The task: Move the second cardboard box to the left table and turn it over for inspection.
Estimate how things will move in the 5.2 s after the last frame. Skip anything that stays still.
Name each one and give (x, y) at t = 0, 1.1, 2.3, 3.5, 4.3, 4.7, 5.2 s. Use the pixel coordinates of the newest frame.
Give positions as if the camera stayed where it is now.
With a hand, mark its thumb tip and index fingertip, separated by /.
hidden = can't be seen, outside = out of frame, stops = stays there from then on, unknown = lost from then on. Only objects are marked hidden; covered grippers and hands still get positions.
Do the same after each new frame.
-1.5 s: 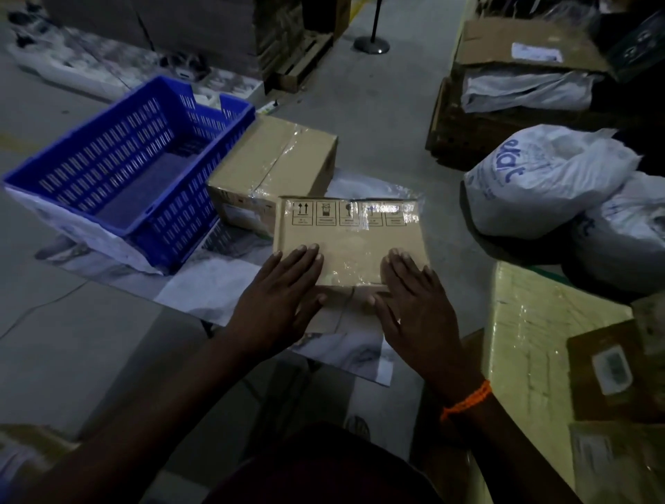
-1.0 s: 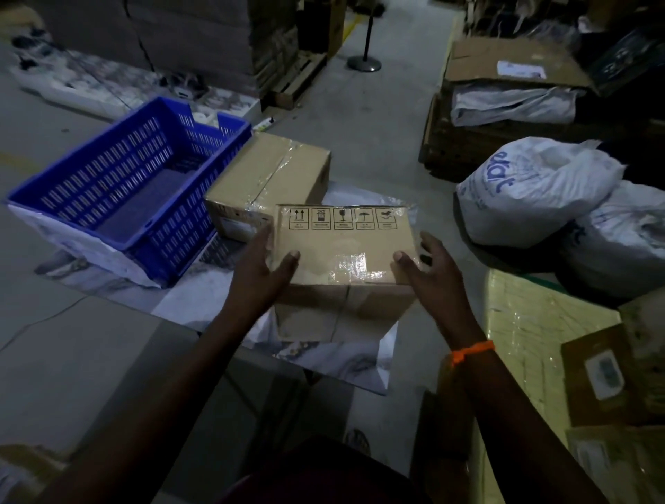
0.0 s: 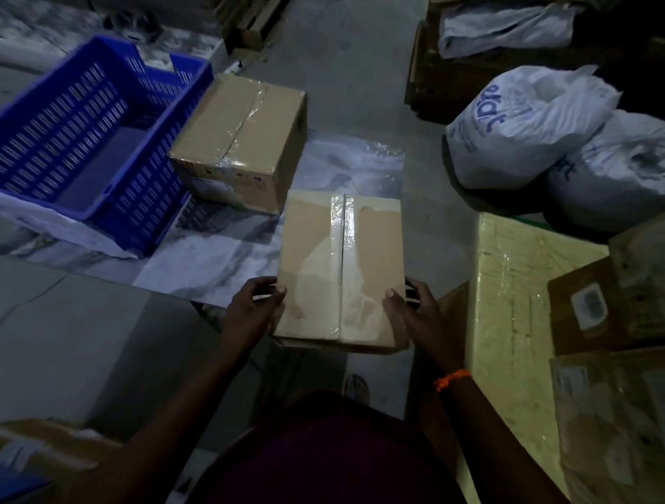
cardboard box with pale torn patches: (341, 270) (338, 225) (338, 226) (361, 208) (342, 199) (334, 171) (334, 161)
left hand: (281, 286)/(278, 280) (251, 239)/(268, 233) (326, 241)/(329, 223) (315, 210)/(297, 182) (294, 235)/(285, 223) (303, 203)/(283, 199) (316, 206)/(295, 183)
right hand: (388, 292)/(398, 280) (390, 280)/(401, 251) (361, 237)/(364, 217) (406, 224)/(407, 214) (384, 263)/(393, 236) (373, 223)/(379, 199) (372, 213)/(382, 187)

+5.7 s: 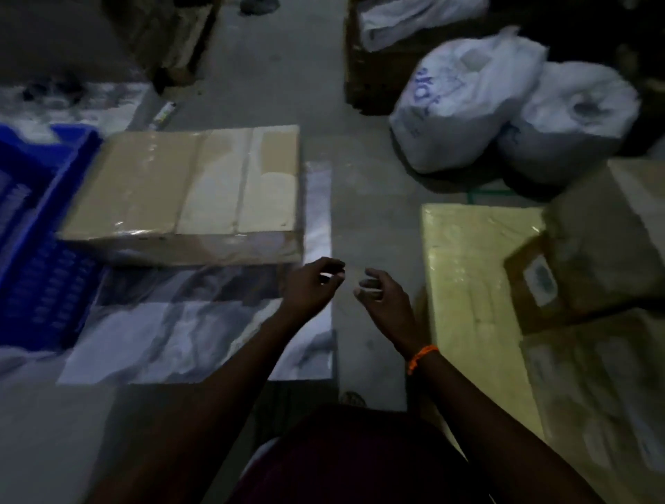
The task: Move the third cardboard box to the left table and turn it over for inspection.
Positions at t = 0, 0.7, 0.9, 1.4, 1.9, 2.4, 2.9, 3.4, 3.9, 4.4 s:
brown PICO cardboard box with barcode: (632, 405) (632, 405) outside outside (546, 376) (316, 326) (275, 306) (276, 309) (263, 318) (265, 307)
left hand: (344, 274)/(343, 267) outside outside outside (479, 359)/(508, 325) (187, 356)/(205, 330) (140, 363)/(130, 327) (156, 362)/(142, 343) (122, 357)/(118, 340) (93, 367)/(115, 367)
right hand: (356, 292)/(365, 272) outside outside outside outside (290, 453)/(314, 435) (206, 425)/(230, 409) (296, 285)/(307, 271) (289, 289)/(297, 280) (332, 309)/(314, 320)

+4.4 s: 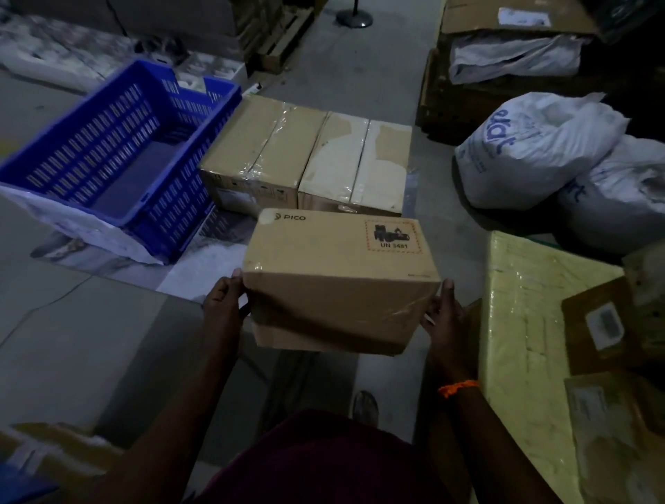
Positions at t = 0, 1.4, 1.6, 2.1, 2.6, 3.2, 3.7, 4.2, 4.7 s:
brown PICO cardboard box with barcode: (339, 279) (326, 289) (316, 297) (308, 314) (310, 307) (309, 302) (291, 293) (295, 300) (295, 299)
left hand: (237, 273)/(252, 279) (252, 287)/(237, 262) (240, 308)/(230, 283) (235, 356)/(233, 314) (252, 292)/(248, 271) (242, 268)/(244, 259) (185, 270)/(212, 278) (222, 290)/(216, 281) (280, 318)/(292, 298)
right hand: (448, 281)/(423, 289) (426, 285)/(426, 274) (421, 301)/(413, 297) (380, 345)/(397, 324) (384, 323)/(400, 308) (382, 284)/(394, 273) (392, 287)/(386, 291) (402, 315)/(380, 317) (389, 347)/(365, 361)

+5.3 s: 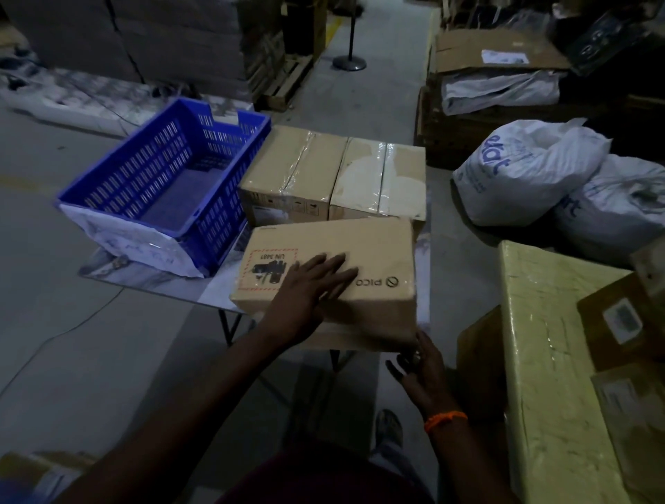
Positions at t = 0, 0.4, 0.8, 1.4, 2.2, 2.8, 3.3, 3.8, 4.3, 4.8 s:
brown PICO cardboard box with barcode: (328, 281) (348, 253) (345, 262) (342, 264) (335, 315) (332, 304) (338, 250) (356, 258) (353, 257) (356, 252)
left hand: (320, 304)/(352, 264) (279, 254)/(284, 223) (281, 267)/(278, 245) (282, 290)/(270, 252) (255, 326)/(273, 328) (287, 290)/(284, 270) (265, 291)/(260, 252) (284, 295)/(289, 283) (334, 254)/(333, 219) (351, 254)/(344, 230)
right hand: (406, 337)/(403, 328) (403, 270)/(415, 260) (398, 275)/(414, 263) (398, 291)/(412, 256) (404, 344)/(401, 328) (377, 297)/(378, 285) (404, 266)/(401, 259) (417, 296)/(412, 289) (387, 244)/(395, 228) (363, 251)/(367, 224)

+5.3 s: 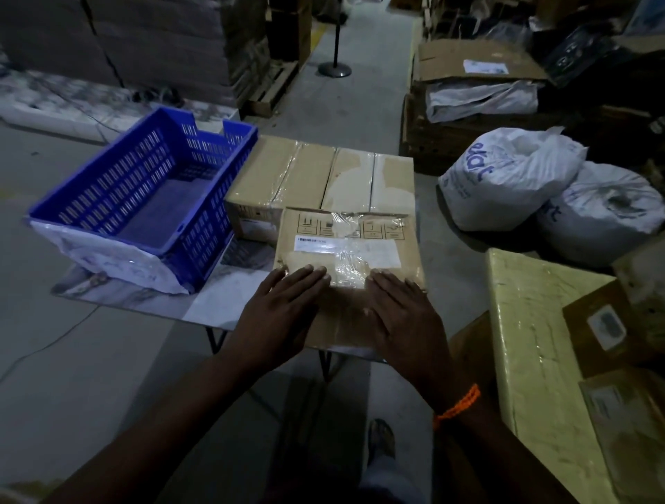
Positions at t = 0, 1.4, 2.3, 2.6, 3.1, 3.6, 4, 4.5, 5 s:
brown PICO cardboard box with barcode: (348, 274) (329, 331) (344, 317) (345, 317) (343, 319) (344, 322) (343, 323) (344, 319) (340, 333)
left hand: (313, 314)/(325, 276) (279, 326)/(262, 297) (338, 294)/(324, 275) (340, 298)/(326, 272) (330, 355)/(317, 323) (332, 358)/(320, 321) (307, 412)/(314, 369) (306, 397)/(308, 352) (281, 334)/(265, 300)
right hand: (371, 305)/(369, 280) (363, 310)/(376, 288) (350, 288)/(353, 267) (351, 291)/(354, 268) (357, 338)/(366, 311) (358, 341)/(367, 313) (372, 407)/(379, 365) (373, 397)/(402, 351) (392, 355)/(405, 338)

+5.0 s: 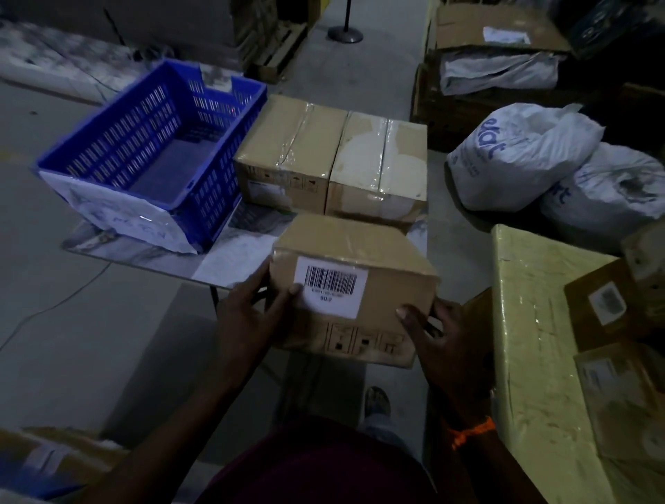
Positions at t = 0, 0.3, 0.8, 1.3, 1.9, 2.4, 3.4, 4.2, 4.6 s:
brown PICO cardboard box with barcode: (351, 290) (357, 258) (352, 245) (359, 242) (360, 243) (358, 247) (339, 279) stops
left hand: (294, 287)/(278, 255) (309, 234)/(288, 204) (326, 219)/(317, 184) (348, 233)/(341, 210) (328, 265)/(342, 241) (300, 286)/(290, 249) (298, 258)/(290, 237) (335, 252)/(325, 232) (326, 295)/(320, 267)
right hand: (401, 313)/(413, 299) (411, 236)/(411, 237) (384, 219)/(408, 192) (372, 228)/(379, 209) (389, 271)/(389, 250) (384, 309)/(412, 275) (378, 259)/(382, 255) (356, 250)/(362, 229) (356, 295)/(364, 273)

